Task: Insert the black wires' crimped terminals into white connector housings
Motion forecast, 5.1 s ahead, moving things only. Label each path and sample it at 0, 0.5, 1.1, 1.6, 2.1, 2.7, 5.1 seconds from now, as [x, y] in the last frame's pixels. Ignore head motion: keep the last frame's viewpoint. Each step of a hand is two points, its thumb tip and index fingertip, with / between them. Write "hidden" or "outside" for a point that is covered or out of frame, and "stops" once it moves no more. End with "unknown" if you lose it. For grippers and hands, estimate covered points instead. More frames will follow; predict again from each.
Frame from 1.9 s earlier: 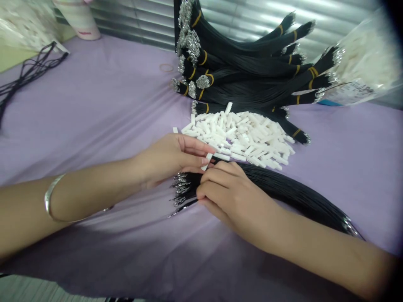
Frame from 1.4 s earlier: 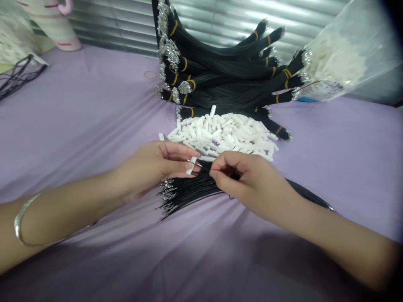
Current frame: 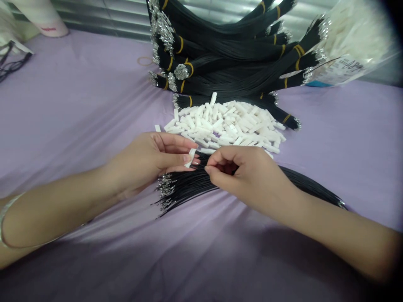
white connector housing with black wires: [190, 158] [191, 156] [194, 156] [199, 155] [198, 154] [194, 156] outside
black wire with crimped terminals: [203, 168] [202, 154] hidden hidden hidden hidden hidden
right hand: [212, 171]/[213, 178] [214, 160]/[214, 166] [205, 170]/[205, 179] [189, 184]/[191, 182] [191, 185]/[191, 190] [212, 169]/[215, 177] unknown

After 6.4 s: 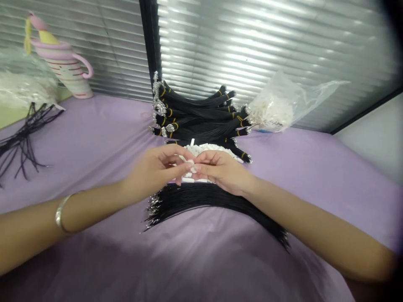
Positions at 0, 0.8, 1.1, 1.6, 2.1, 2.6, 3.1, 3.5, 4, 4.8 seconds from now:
white connector housing with black wires: [191, 166] [154, 177] [151, 172] [155, 173] [160, 187] [159, 185] [163, 191] [159, 191] [160, 195] [160, 197]
black wire with crimped terminals: hidden hidden hidden [164, 196] [173, 191] [173, 191] [174, 188] [174, 187] [172, 190] [172, 191]
left hand: [196, 169]/[195, 163] [156, 173]/[163, 169] [156, 171]/[159, 168] [158, 172]/[163, 169] [163, 189]/[169, 183] [161, 187]/[158, 185] [164, 192]/[168, 189] [159, 194]/[174, 184] [164, 197]/[168, 194] [166, 197]/[169, 194]
right hand: [194, 168]/[195, 166] [172, 203]/[171, 207] [166, 206]/[167, 210] [169, 198]/[168, 201] [179, 194]/[182, 200] [177, 192]/[178, 198] [178, 190]/[178, 196] [177, 189]/[179, 195] [176, 194]/[177, 199] [175, 195]/[178, 200]

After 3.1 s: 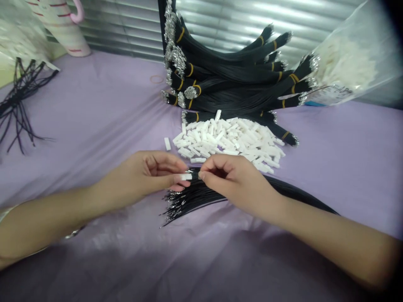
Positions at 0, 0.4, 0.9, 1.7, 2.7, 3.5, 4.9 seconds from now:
white connector housing with black wires: [184, 177] [180, 178] [181, 183] [181, 186] [183, 178] stops
left hand: [187, 180]/[190, 175] [181, 182]/[198, 169] [188, 187]/[192, 182] [190, 186]/[192, 182] [190, 180]/[191, 175] [187, 174]/[188, 169] [188, 179]/[189, 173]
right hand: [203, 177]/[203, 184] [202, 176]/[205, 184] [202, 182]/[204, 189] [201, 184]/[206, 190] [199, 181]/[196, 177] [200, 188]/[200, 194] [197, 183]/[195, 180]

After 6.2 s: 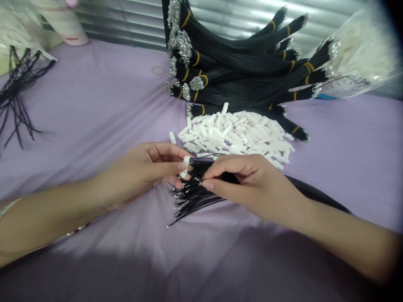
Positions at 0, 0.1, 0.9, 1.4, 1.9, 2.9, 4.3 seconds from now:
right hand: [205, 185]/[201, 188] [212, 185]/[209, 193] [216, 188]/[215, 195] [213, 186]/[210, 193] [207, 184]/[202, 192] [206, 184]/[206, 190] [198, 180]/[196, 188]

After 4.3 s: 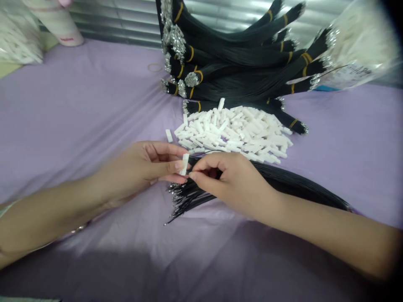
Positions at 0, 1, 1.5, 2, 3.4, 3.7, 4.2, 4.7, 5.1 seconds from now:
white connector housing with black wires: [184, 164] [346, 74] [301, 142] [274, 184] [186, 148] [187, 147] [191, 156] stops
black wire with crimped terminals: hidden hidden hidden hidden [193, 195] [193, 182] [205, 157] [204, 163] [201, 164]
left hand: [187, 166]/[190, 158] [233, 192]/[230, 154] [236, 217]/[236, 169] [237, 200]/[244, 158] [196, 149]/[198, 149] [193, 148]/[195, 149] [199, 155]/[200, 150] [197, 158]/[198, 152] [198, 158]/[197, 151]
right hand: [194, 176]/[192, 184] [305, 107]/[275, 127] unknown

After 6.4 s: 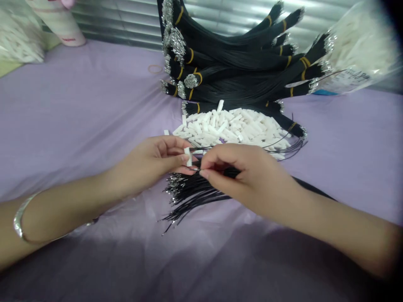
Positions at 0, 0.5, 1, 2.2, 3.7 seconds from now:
black wire with crimped terminals: [199, 170] [204, 164] [204, 163] [201, 161] hidden
right hand: [207, 175]/[205, 181] [213, 166]/[212, 173] [212, 166]/[212, 173] [212, 160]/[209, 159] [201, 180]/[198, 180]

